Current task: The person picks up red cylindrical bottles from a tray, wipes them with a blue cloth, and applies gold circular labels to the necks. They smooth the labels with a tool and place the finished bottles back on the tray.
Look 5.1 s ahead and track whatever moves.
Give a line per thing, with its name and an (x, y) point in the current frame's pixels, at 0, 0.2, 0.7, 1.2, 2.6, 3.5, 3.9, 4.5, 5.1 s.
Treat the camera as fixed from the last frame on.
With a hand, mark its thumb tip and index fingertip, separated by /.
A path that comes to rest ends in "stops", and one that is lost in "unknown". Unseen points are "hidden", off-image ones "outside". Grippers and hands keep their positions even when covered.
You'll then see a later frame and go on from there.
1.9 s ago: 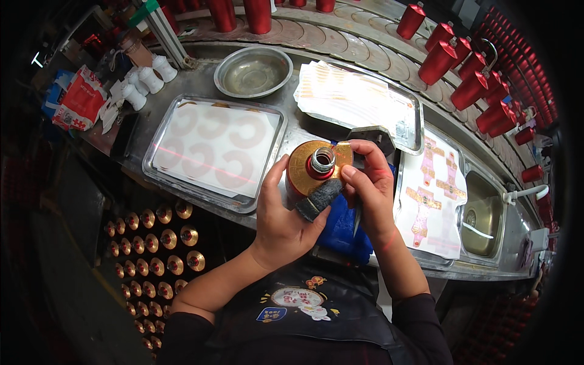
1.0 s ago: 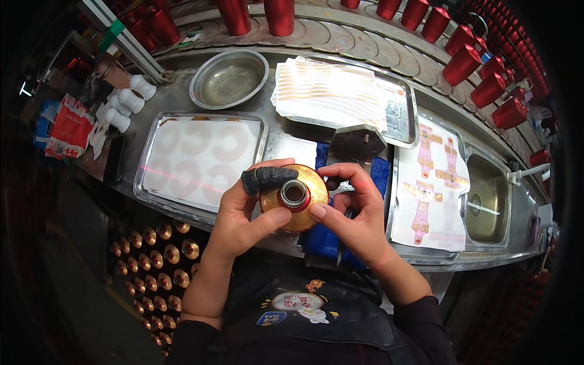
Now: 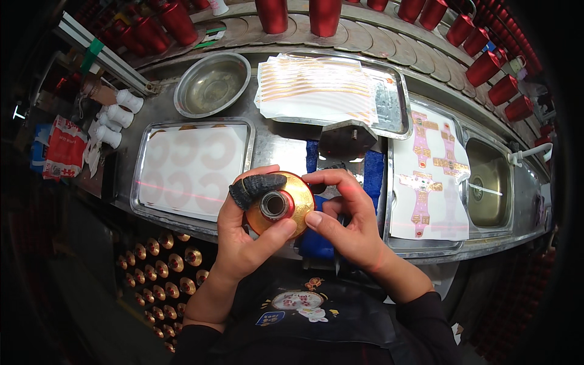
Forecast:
red bottle with gold shoulder: (280, 206) (280, 204) (285, 204) (287, 204) (289, 203) (285, 196) (293, 191) (281, 193) (263, 191)
dark blue scraper: (325, 203) (323, 203) (328, 238) (348, 198) (320, 228) (309, 222) (308, 218) (308, 228) (301, 156)
left hand: (288, 224)/(278, 176) (290, 223)/(276, 175) (284, 221)/(277, 174) (287, 225)/(280, 177) (300, 244)/(284, 172) (304, 234)/(265, 168) (306, 225)/(269, 167) (307, 213)/(259, 175) (268, 228)/(259, 163)
right hand: (304, 220)/(308, 182) (307, 213)/(309, 184) (319, 234)/(330, 211) (335, 193)/(349, 171) (310, 240)/(301, 243) (301, 235)/(290, 234) (300, 236)/(285, 231) (303, 240)/(288, 238) (290, 159)/(294, 139)

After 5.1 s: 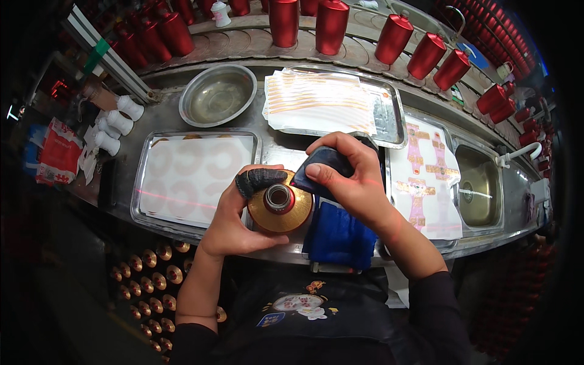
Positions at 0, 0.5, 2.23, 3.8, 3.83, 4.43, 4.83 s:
red bottle with gold shoulder: (280, 203) (279, 195) (282, 174) (342, 190) stops
dark blue scraper: (319, 171) (321, 180) (292, 192) (398, 228) (400, 227) (406, 214) (396, 136)
thin gold strip decal: hidden hidden hidden hidden hidden (290, 110) (311, 149)
left hand: (286, 239)/(279, 177) (301, 228)/(268, 172) (293, 185)/(245, 160) (298, 134)/(275, 133) (285, 124)/(265, 126) (255, 113)/(241, 112) (365, 83)/(362, 59)
right hand: (310, 173)/(313, 155) (308, 184)/(315, 164) (288, 220)/(268, 211) (378, 219)/(381, 182) (379, 218)/(382, 182) (394, 191)/(394, 159) (375, 111)/(358, 96)

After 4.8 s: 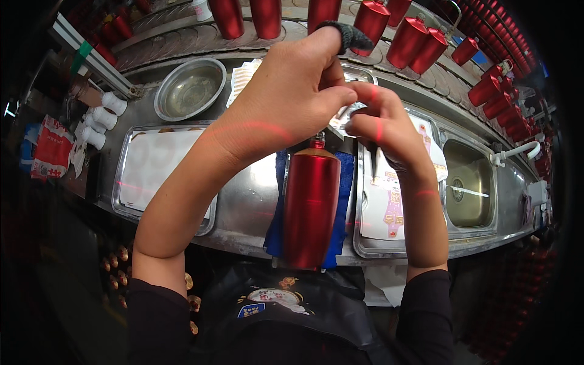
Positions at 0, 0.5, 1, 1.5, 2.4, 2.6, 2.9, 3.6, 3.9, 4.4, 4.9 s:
dark blue scraper: (373, 157) (372, 274) (351, 303) (360, 290) (362, 297) (361, 298) (357, 299) (355, 296) (352, 294) stops
thin gold strip decal: (282, 156) (317, 265) (309, 267) (324, 261) (319, 261) (323, 262) (320, 264) (321, 263) (315, 262) (319, 260) (328, 258)
left hand: (341, 96)/(340, 66) (294, 259)/(286, 225) (282, 258)/(266, 220) (310, 272)/(282, 210) (294, 253)/(275, 200) (305, 261)/(280, 204) (301, 262)/(278, 205) (306, 261)/(282, 207) (300, 275)/(286, 232) (287, 275)/(292, 261) (305, 269)/(308, 263)
right hand: (351, 128)/(335, 105) (348, 271)/(356, 269) (335, 265)/(341, 269) (350, 261)/(355, 265) (349, 261)/(354, 266) (349, 264)/(354, 268) (347, 265)/(350, 269) (345, 265)/(350, 269) (341, 261)/(346, 265) (341, 261)/(345, 264) (338, 258)/(343, 261)

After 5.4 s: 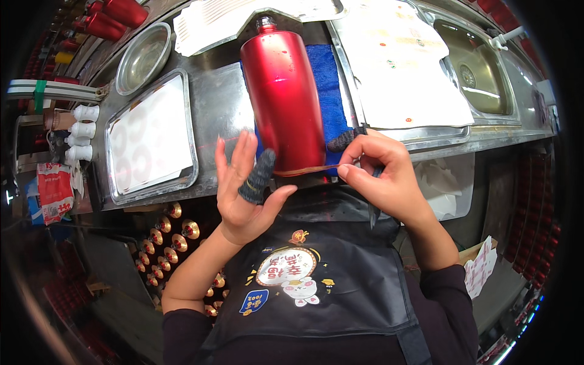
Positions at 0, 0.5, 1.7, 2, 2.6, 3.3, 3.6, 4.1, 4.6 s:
thin gold strip decal: (307, 171) (317, 165) (317, 167) (329, 163) (309, 174) (335, 162) (311, 169) (319, 166) (316, 166)
left hand: (288, 186)/(272, 151) (284, 187)/(286, 167) (288, 188)/(289, 165) (302, 179)/(314, 165) (286, 192)/(274, 166) (299, 179)/(314, 164) (304, 171)/(288, 129) (288, 187)/(291, 168) (309, 168)/(307, 140)
right hand: (343, 172)/(348, 169) (353, 160)/(357, 162) (348, 164)/(352, 165) (344, 161)/(350, 163) (347, 180)/(352, 178) (347, 162)/(352, 162) (342, 164)/(349, 164) (349, 161)/(358, 164) (341, 163)/(348, 163)

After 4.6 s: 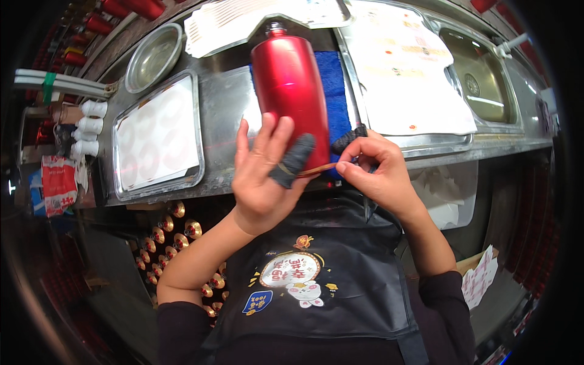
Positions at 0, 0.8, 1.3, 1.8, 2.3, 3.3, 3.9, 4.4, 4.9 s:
dark blue scraper: (370, 204) (381, 207) (372, 201) (380, 218) (378, 207) (341, 215) (349, 219) (341, 218) (333, 217)
thin gold strip decal: (316, 170) (323, 171) (325, 169) (314, 177) (325, 172) (318, 173) (309, 174) (316, 174) (304, 178)
left hand: (309, 172)/(308, 143) (287, 190)/(290, 172) (308, 171)/(315, 144) (287, 197)/(277, 173) (291, 187)/(300, 173) (292, 196)/(284, 171) (304, 164)/(289, 124) (293, 199)/(282, 170) (291, 197)/(290, 174)
right hand: (341, 167)/(348, 167) (356, 168)/(362, 169) (345, 166)/(352, 165) (352, 179)/(358, 177) (353, 169)/(360, 170) (315, 175)/(340, 153) (339, 176)/(334, 149) (298, 176)/(335, 123) (315, 171)/(332, 128)

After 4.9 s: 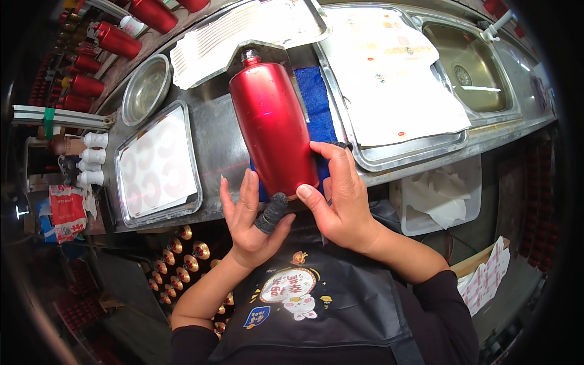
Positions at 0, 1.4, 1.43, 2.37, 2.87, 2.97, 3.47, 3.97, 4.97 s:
dark blue scraper: (325, 233) hidden hidden hidden hidden hidden (420, 61) (431, 57) (411, 126)
thin gold strip decal: (294, 197) (306, 184) (296, 189) (298, 188) (300, 186) (291, 189) (294, 197) (299, 201) (290, 191)
pink and gold cross-shaped decal: hidden hidden hidden hidden (381, 51) (381, 51) (397, 46) (409, 56) (249, 97)
left hand: (285, 216)/(281, 194) (294, 201)/(292, 170) (292, 200)/(284, 165) (290, 184)/(258, 146) (290, 183)/(265, 142) (290, 185)/(258, 142) (303, 192)/(261, 139) (308, 197)/(265, 145) (297, 194)/(252, 126)
right hand: (303, 189)/(316, 146) (351, 187)/(341, 165) (341, 200)/(329, 180) (333, 205)/(326, 187) (302, 225)/(287, 208) (287, 238)/(274, 227) (404, 31)/(413, 24) (417, 37)/(423, 40) (339, 55)/(341, 33)

